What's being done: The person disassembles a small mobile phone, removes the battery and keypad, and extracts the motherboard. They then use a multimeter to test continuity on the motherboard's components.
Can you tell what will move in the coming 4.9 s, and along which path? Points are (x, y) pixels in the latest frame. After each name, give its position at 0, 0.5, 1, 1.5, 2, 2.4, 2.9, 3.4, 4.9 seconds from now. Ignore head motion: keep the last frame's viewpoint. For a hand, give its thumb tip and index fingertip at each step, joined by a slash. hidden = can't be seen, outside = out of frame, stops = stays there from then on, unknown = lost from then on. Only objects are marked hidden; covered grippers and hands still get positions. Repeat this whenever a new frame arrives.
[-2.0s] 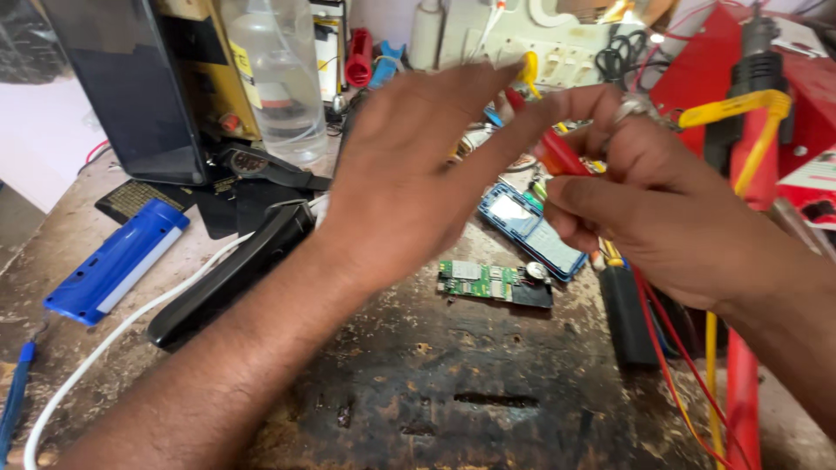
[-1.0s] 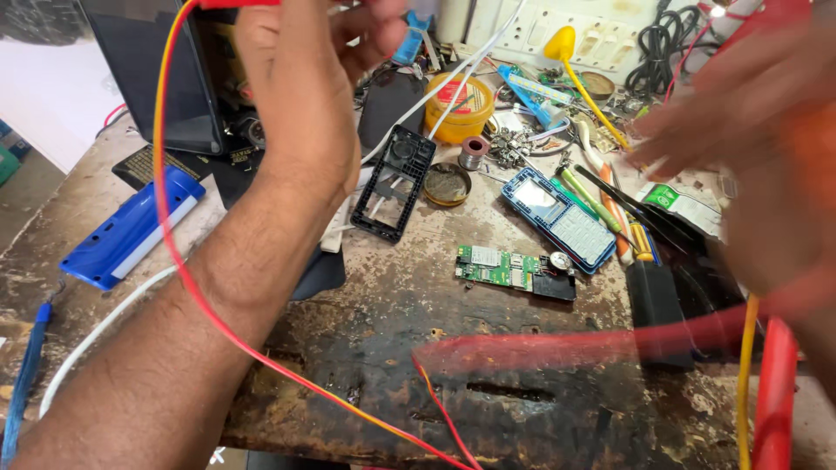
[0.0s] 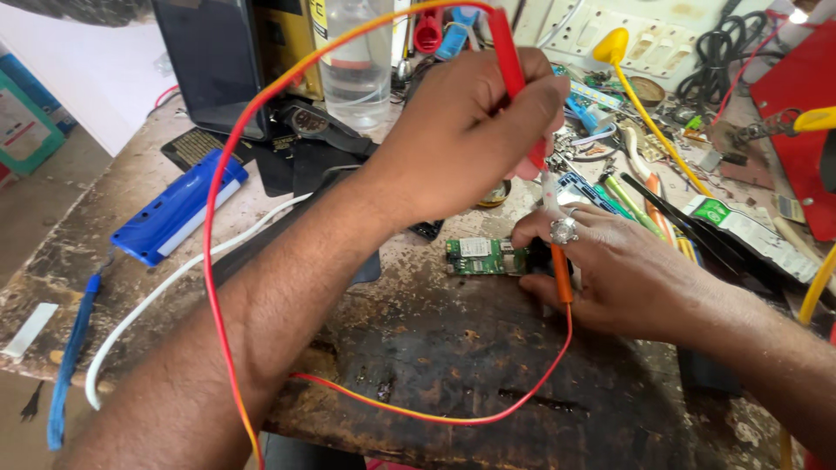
red test probe: (515, 81) (451, 178) (461, 189) (461, 190) (463, 189) (464, 192) (463, 193) (458, 183) (421, 317)
orange test probe with indicator light: (559, 255) (590, 240) (601, 311) (592, 316) (591, 315) (588, 313) (586, 313) (597, 300) (561, 285)
green phone motherboard: (496, 257) (513, 251) (509, 249) (510, 251) (512, 252) (511, 251) (509, 250) (503, 253) (510, 267)
left hand: (558, 90)/(540, 132) (498, 198)/(484, 209) (501, 210)/(479, 204) (501, 214)/(476, 209) (503, 213)/(479, 213) (504, 214)/(480, 211) (503, 216)/(481, 214) (502, 203)/(483, 195) (454, 294)/(441, 276)
right hand: (532, 292)/(523, 243) (547, 266)/(540, 219) (542, 305)/(525, 280) (534, 314)/(521, 286) (532, 315)/(519, 287) (532, 313)/(516, 284) (533, 314)/(515, 285) (529, 290)/(518, 260) (519, 289)/(516, 262)

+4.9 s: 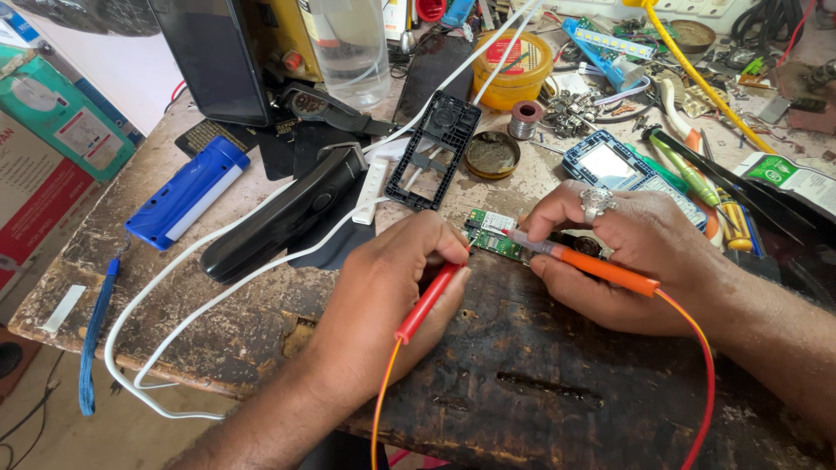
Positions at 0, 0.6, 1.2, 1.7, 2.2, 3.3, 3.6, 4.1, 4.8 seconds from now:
red test probe: (431, 299) (437, 304) (438, 305) (437, 305) (442, 304) stops
orange test probe with indicator light: (588, 264) (589, 258) (588, 256) (587, 255) (590, 252) (604, 192) (610, 184) (609, 192) (600, 202)
right hand: (541, 269)/(537, 240) (543, 268)/(534, 236) (543, 268)/(534, 240) (541, 268)/(531, 239) (544, 266)/(535, 239) (573, 195)/(557, 196) (597, 163)/(571, 179) (589, 195)/(571, 188) (588, 204)/(564, 197)

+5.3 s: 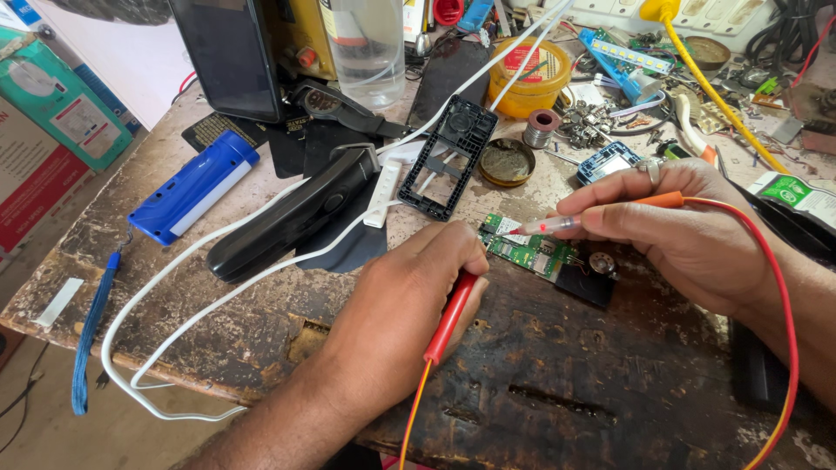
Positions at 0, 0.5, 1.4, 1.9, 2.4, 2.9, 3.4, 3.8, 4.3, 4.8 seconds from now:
red test probe: (452, 316) (449, 316) (437, 295) (452, 201) (460, 198) (465, 203) (465, 204) (463, 205) (454, 202) (452, 200)
orange test probe with indicator light: (606, 214) (603, 215) (606, 213) (617, 228) (606, 255) (605, 255) (601, 253) (598, 250) (613, 245) (592, 228)
left hand: (483, 283)/(470, 265) (481, 285)/(468, 265) (483, 277)/(467, 259) (483, 234)/(473, 218) (481, 234)/(474, 211) (481, 240)/(477, 211) (477, 239)/(476, 213) (478, 239)/(476, 214) (479, 231)/(471, 213) (478, 230)/(470, 208)
right hand: (595, 216)/(573, 208) (594, 217)/(571, 209) (593, 215)/(569, 210) (579, 238)/(576, 241) (574, 266)/(567, 258) (573, 267)/(566, 257) (573, 267)/(567, 255) (573, 264)/(567, 256) (580, 245)/(566, 235) (552, 282)/(555, 240)

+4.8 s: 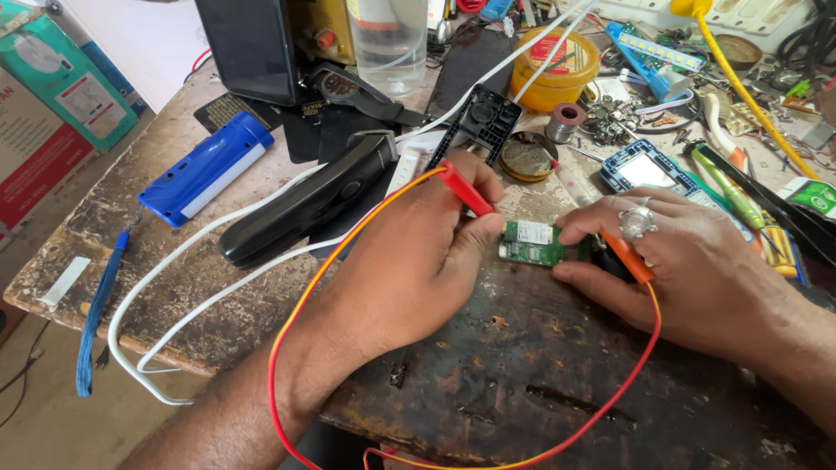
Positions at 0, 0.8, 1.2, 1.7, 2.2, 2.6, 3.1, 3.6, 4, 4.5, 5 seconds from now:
red test probe: (469, 193) (490, 216) (497, 225) (474, 201) (459, 198) (467, 186) (440, 164) (444, 172) (464, 193) (470, 200) (475, 209)
orange test probe with indicator light: (609, 228) (661, 256) (700, 271) (631, 279) (646, 296) (654, 294) (688, 273) (651, 287) (638, 290) (688, 265) (668, 251)
green phone motherboard: (551, 247) (561, 235) (561, 235) (551, 255) (554, 252) (555, 252) (613, 202) (569, 236) (557, 246) (570, 261) (570, 261)
left hand: (494, 225)/(486, 202) (525, 261)/(516, 238) (526, 263)/(519, 241) (512, 253)/(502, 236) (499, 239)/(489, 226) (506, 232)/(497, 208) (490, 191)/(499, 177) (501, 209)/(494, 191) (510, 227)/(496, 211) (515, 234)/(501, 215) (515, 239)/(502, 221)
right hand: (565, 282)/(570, 239) (625, 260)/(605, 223) (635, 269)/(608, 241) (570, 282)/(559, 243) (564, 298)/(584, 255) (570, 294)/(588, 251) (596, 233)/(640, 211) (572, 270)/(593, 244) (567, 283)/(595, 262) (602, 224)/(586, 212) (594, 244)/(590, 215)

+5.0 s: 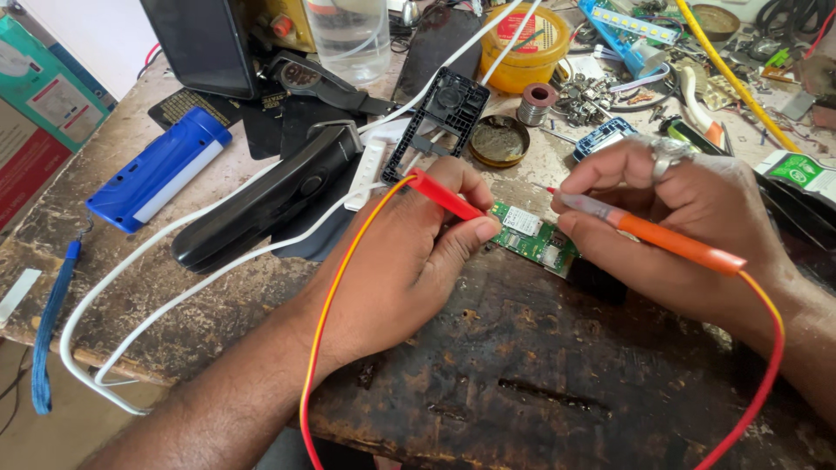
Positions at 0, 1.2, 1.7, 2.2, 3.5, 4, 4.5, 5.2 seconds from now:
red test probe: (448, 198) (461, 210) stops
orange test probe with indicator light: (648, 231) (640, 213) stops
right hand: (574, 228)/(569, 198) (580, 243)/(571, 227) (581, 242)/(572, 227) (580, 242)/(570, 226) (578, 244)/(571, 228) stops

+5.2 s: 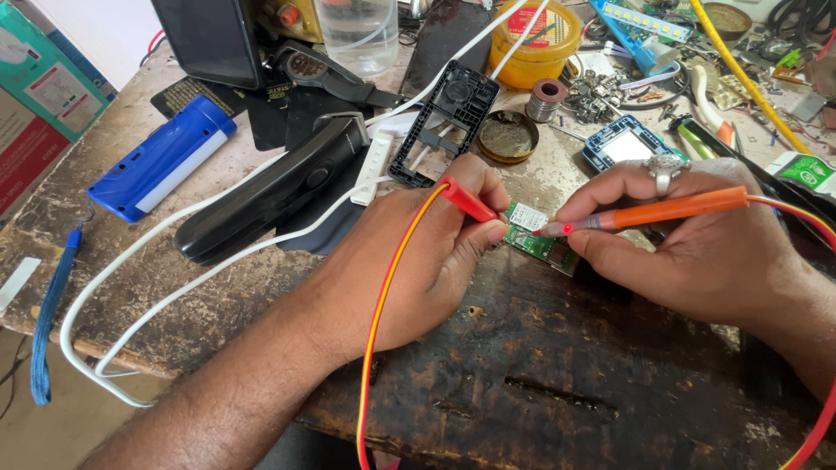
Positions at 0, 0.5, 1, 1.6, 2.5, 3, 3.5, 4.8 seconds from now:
orange test probe with indicator light: (649, 211) (649, 211) (646, 214) (786, 146) (655, 240) (632, 242) (629, 251) (638, 230)
right hand: (585, 246)/(579, 231) (584, 247)/(575, 231) (584, 245)/(577, 230) (706, 156)/(693, 132) (584, 226)/(582, 207) (570, 239)/(586, 232) (574, 239)/(583, 232) (565, 236)/(587, 219)

